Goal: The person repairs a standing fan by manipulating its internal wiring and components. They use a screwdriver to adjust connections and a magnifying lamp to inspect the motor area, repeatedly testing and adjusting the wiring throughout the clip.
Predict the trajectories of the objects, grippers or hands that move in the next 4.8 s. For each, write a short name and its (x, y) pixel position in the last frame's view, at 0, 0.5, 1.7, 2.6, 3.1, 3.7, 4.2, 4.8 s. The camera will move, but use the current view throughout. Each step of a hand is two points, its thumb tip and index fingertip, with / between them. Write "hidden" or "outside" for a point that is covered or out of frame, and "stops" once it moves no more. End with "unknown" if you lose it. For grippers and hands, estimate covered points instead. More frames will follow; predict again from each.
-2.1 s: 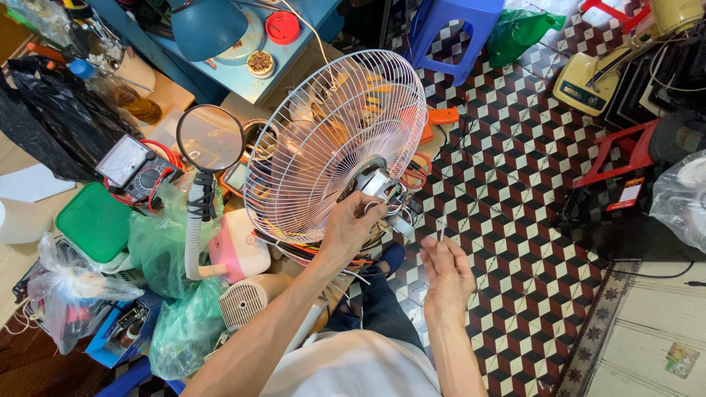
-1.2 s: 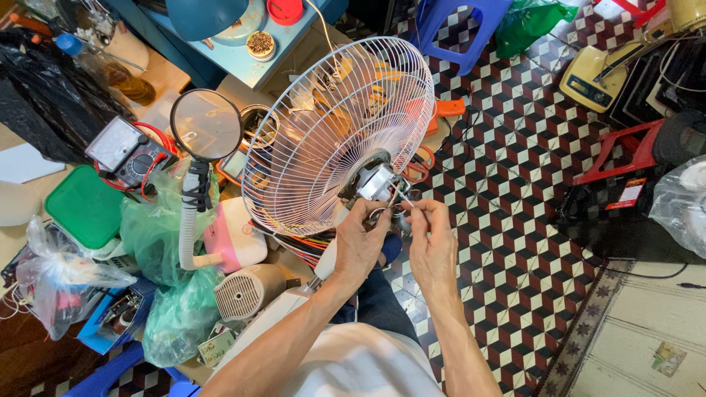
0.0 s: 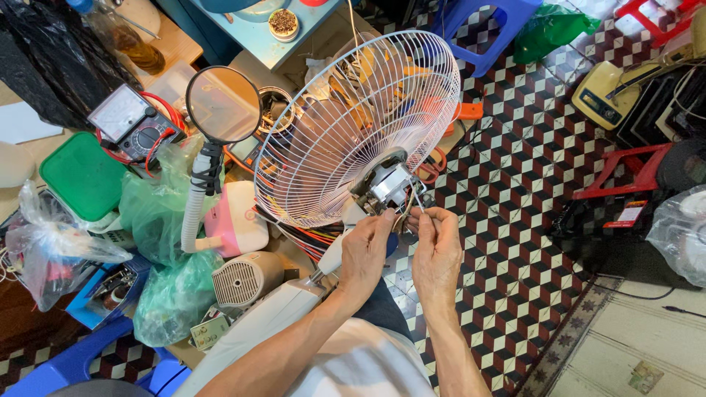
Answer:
thin white tie wire: (419, 203) (414, 204) (425, 201) (451, 229) (433, 220) (454, 228) (443, 234) (419, 225)
left hand: (392, 217)/(394, 223) (402, 220)/(401, 215) (401, 233)/(402, 213) (399, 224)/(401, 216) stops
right hand: (426, 217)/(423, 214) (422, 218)/(419, 214) (431, 221)/(426, 216) (464, 254)/(466, 241) (457, 242)/(447, 232) (485, 227)/(471, 224) (452, 235)/(432, 233) (430, 232)/(422, 221)

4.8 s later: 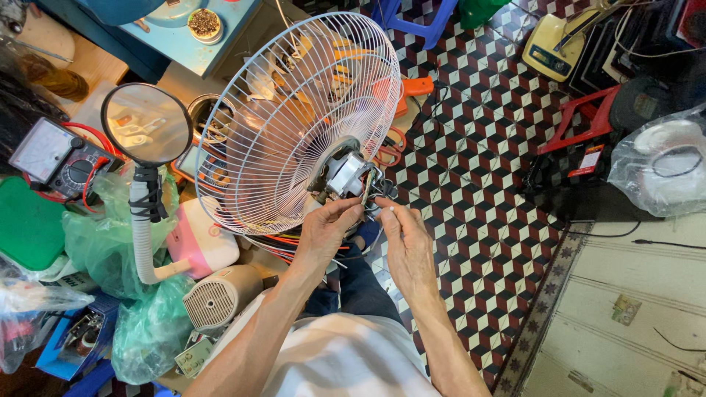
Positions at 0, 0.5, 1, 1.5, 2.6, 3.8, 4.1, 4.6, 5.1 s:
thin white tie wire: (377, 207) (409, 216) (395, 198) (387, 196) (390, 200) (375, 215) (361, 216) stops
left hand: (358, 210)/(363, 203) (359, 207)/(365, 201) (360, 207)/(354, 196) (363, 208)/(361, 200) (359, 208)/(357, 197) (366, 226)/(360, 197) (356, 219)/(357, 197) (350, 217)/(359, 201) (364, 210)/(357, 205)
right hand: (388, 212)/(380, 203) (428, 211)/(418, 204) (418, 201)/(411, 190) (401, 194)/(392, 188) (403, 199)/(391, 195) (383, 231)/(380, 218) (371, 236)/(364, 224) (358, 234)/(351, 221) (347, 235)/(343, 223)

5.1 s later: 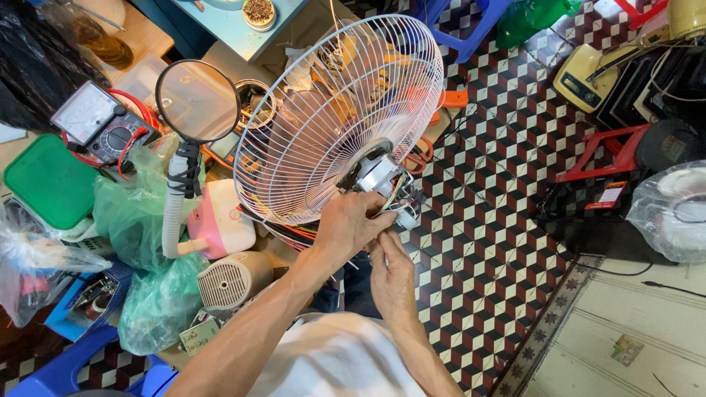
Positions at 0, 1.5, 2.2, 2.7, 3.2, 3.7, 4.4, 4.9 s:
thin white tie wire: (387, 226) (392, 218) (392, 218) (387, 215) (392, 211) (395, 216) (423, 222) (405, 233)
left hand: (393, 217)/(386, 212) (384, 207)/(385, 210) (382, 218)/(388, 213) (377, 220)/(385, 215) (382, 207)/(387, 212) (388, 210)/(385, 213) (385, 219)/(385, 205) (375, 213)/(372, 208)
right hand: (374, 240)/(369, 227) (388, 229)/(389, 216) (405, 228)/(395, 220) (393, 218)/(386, 219) (388, 220)/(390, 219) (383, 237)/(388, 217) (454, 235)/(445, 227) (426, 252)/(419, 245)

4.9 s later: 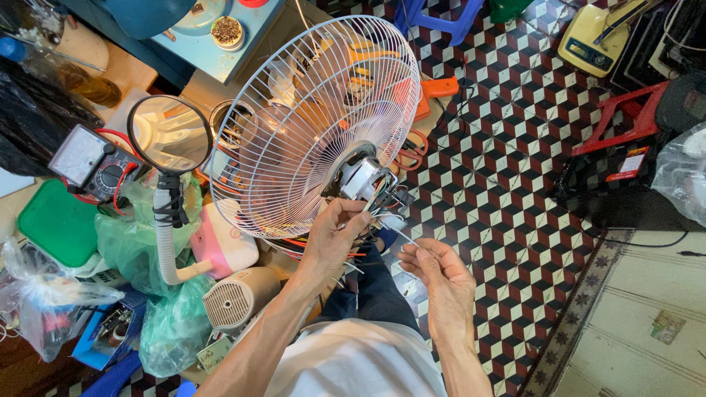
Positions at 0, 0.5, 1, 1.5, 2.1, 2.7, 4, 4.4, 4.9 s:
thin white tie wire: (399, 233) (400, 234) (396, 234) (388, 223) (388, 222) (392, 227) (390, 224) (385, 218) (382, 208)
right hand: (423, 251)/(415, 244) (428, 251)/(418, 251) (421, 250)/(416, 253) (406, 232)/(399, 230) (398, 233)/(393, 238) (404, 239)/(402, 244) (402, 241)/(398, 240) (393, 229)/(388, 230) (389, 213)/(384, 212)

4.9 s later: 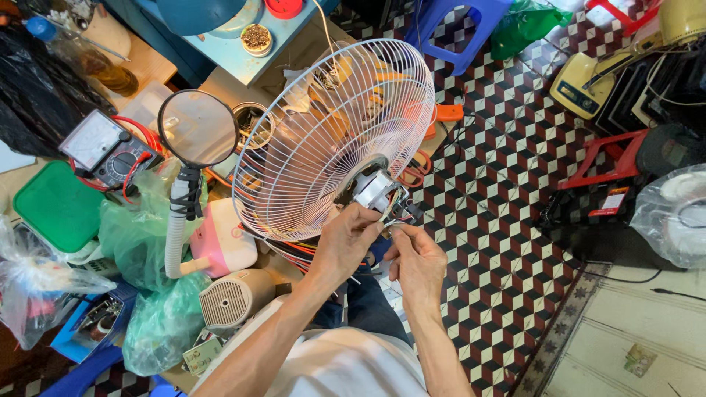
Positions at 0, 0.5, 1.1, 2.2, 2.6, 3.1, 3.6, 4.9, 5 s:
left hand: (379, 229)/(377, 224) (381, 226)/(381, 221) (380, 226)/(378, 220) (385, 228)/(383, 208) (384, 227)/(380, 193) (373, 202)/(370, 190) (391, 204)/(389, 199) (396, 223)/(397, 218) (396, 223)/(397, 218)
right hand: (397, 230)/(391, 228) (408, 244)/(404, 241) (401, 237)/(397, 238) (403, 228)/(398, 228) (404, 227)/(398, 229) (403, 228)/(395, 230) (403, 226)/(394, 233) (411, 230)/(405, 221) (411, 231)/(404, 222)

